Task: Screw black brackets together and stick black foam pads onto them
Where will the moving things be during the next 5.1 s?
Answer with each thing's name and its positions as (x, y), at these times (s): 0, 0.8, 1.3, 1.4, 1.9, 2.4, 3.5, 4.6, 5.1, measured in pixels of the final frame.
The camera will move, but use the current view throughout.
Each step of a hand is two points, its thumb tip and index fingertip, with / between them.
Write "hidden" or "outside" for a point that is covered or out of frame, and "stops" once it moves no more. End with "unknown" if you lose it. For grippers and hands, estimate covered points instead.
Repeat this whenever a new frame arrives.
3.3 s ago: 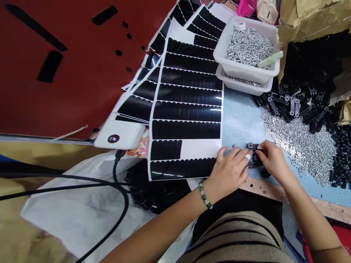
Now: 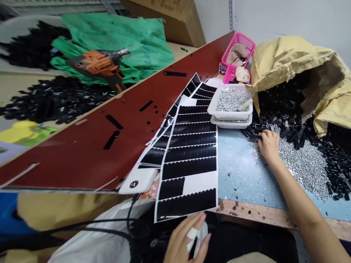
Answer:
black hinged bracket: hidden (268, 167) (270, 171) (271, 174) (266, 170) (248, 164) (261, 182) (258, 182) (258, 182)
black hinged bracket: hidden hidden hidden hidden hidden hidden hidden (259, 143) (266, 157)
left hand: (202, 235)/(203, 217) (271, 168)/(271, 170) (275, 175)/(273, 172) (274, 178)/(272, 180) (265, 172)/(266, 162) (250, 166)/(250, 169) (260, 184)/(265, 181) (261, 146)/(258, 149) (268, 160)/(262, 161)
right hand: (260, 139)/(259, 136) (311, 140)/(310, 137) (276, 171)/(274, 169) (276, 175)/(273, 174) (270, 168)/(266, 165) (260, 177)/(259, 173) (274, 139)/(280, 131) (319, 137)/(316, 141) (271, 159)/(266, 157)

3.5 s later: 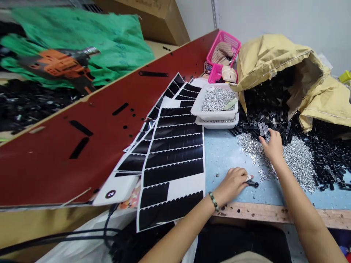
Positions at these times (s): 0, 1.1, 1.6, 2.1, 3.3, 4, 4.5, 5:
black hinged bracket: hidden (250, 142) (254, 157) (246, 162) (248, 171) stops
black hinged bracket: hidden hidden hidden hidden hidden (261, 149) (256, 153) (246, 150)
left hand: (249, 185)/(254, 181) (248, 146)/(246, 149) (255, 160)/(249, 161) (247, 162)/(249, 162) (254, 159)/(259, 148) (263, 155)/(261, 154) (262, 160)/(257, 159) (247, 152)/(246, 155)
right hand: (261, 138)/(267, 131) (305, 134)/(303, 138) (257, 158)/(253, 157) (253, 165)/(253, 167) (261, 157)/(258, 150) (271, 152)/(267, 150) (266, 158)/(262, 157) (255, 164)/(257, 167)

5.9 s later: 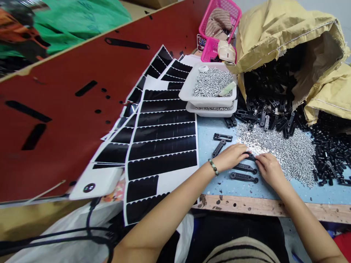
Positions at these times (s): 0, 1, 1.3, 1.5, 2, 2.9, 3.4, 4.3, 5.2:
black hinged bracket: (247, 156) (244, 170) stops
black hinged bracket: hidden (268, 121) (265, 140) (262, 139) (263, 142) (243, 143) (245, 156) (248, 165) (248, 165)
black hinged bracket: hidden hidden hidden hidden hidden hidden hidden (270, 138) (262, 145)
left hand: (249, 156)/(251, 156) (247, 158)/(252, 154) (260, 146)/(262, 142) (259, 145)/(257, 144) (265, 147)/(261, 147) (244, 145)/(246, 144) (245, 156)/(248, 158) (264, 145)/(262, 142) (266, 151)/(262, 147)
right hand: (257, 161)/(253, 159) (265, 129)/(266, 125) (298, 140)/(293, 135) (314, 139)/(313, 139) (265, 147)/(265, 142) (256, 158)/(251, 156) (253, 162)/(250, 160) (318, 149)/(318, 145) (266, 147)/(267, 148)

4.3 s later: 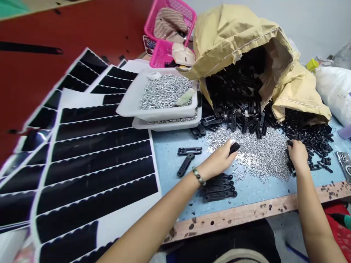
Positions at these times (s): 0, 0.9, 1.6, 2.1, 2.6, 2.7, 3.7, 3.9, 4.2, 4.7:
black hinged bracket: (234, 148) (224, 159) (209, 156) (221, 170) (220, 171) (220, 170) (220, 177) (215, 178) stops
left hand: (237, 153)/(236, 150) (238, 160)/(235, 156) (215, 154)/(217, 153) (226, 168)/(230, 169) (222, 168)/(227, 168) (222, 166)/(227, 167) (221, 174)/(226, 172) (230, 166)/(232, 165) (271, 150)/(271, 150) (271, 145)/(272, 146)
right hand: (291, 145)/(291, 141) (237, 156)/(239, 157) (233, 168)/(234, 170) (235, 173)/(232, 172) (232, 173)/(230, 171) (232, 171)/(230, 169) (232, 196)/(234, 176) (271, 160)/(274, 152) (275, 152)/(274, 152) (275, 153)/(273, 151)

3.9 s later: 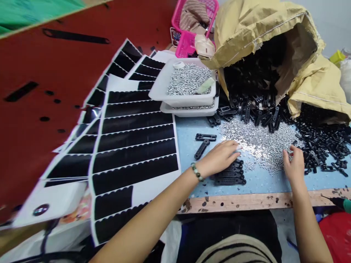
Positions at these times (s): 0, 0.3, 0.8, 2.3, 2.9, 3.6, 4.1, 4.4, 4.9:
green electric screwdriver: (344, 205) (344, 205) (344, 205) (344, 205) (344, 205) (344, 205) (344, 205) (346, 207) (348, 211)
left hand: (242, 154)/(243, 154) (282, 144)/(283, 144) (283, 139)/(284, 140) (256, 158)/(258, 158) (260, 143)/(261, 144) (237, 177)/(237, 180) (235, 176)/(238, 179) (236, 179)/(239, 178) (235, 176)/(236, 159)
right hand: (282, 153)/(286, 147) (286, 146)/(285, 146) (286, 147)/(284, 145) (270, 151)/(267, 150) (269, 156)/(268, 155) (241, 169)/(238, 170) (261, 148)/(258, 151) (252, 167)/(249, 167) (246, 190)/(245, 184)

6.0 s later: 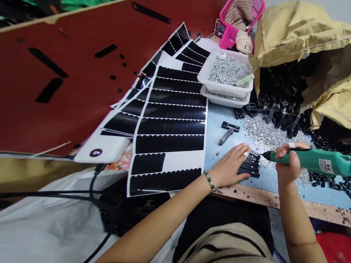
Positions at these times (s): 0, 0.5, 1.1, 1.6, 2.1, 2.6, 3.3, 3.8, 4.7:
green electric screwdriver: (315, 161) (300, 153) (297, 155) (294, 150) (292, 149) (292, 152) (292, 156) (295, 163) (303, 175)
right hand: (292, 151)/(293, 150) (276, 147)/(276, 144) (275, 151)/(274, 148) (271, 146)/(271, 143) (271, 149)/(271, 145) unknown

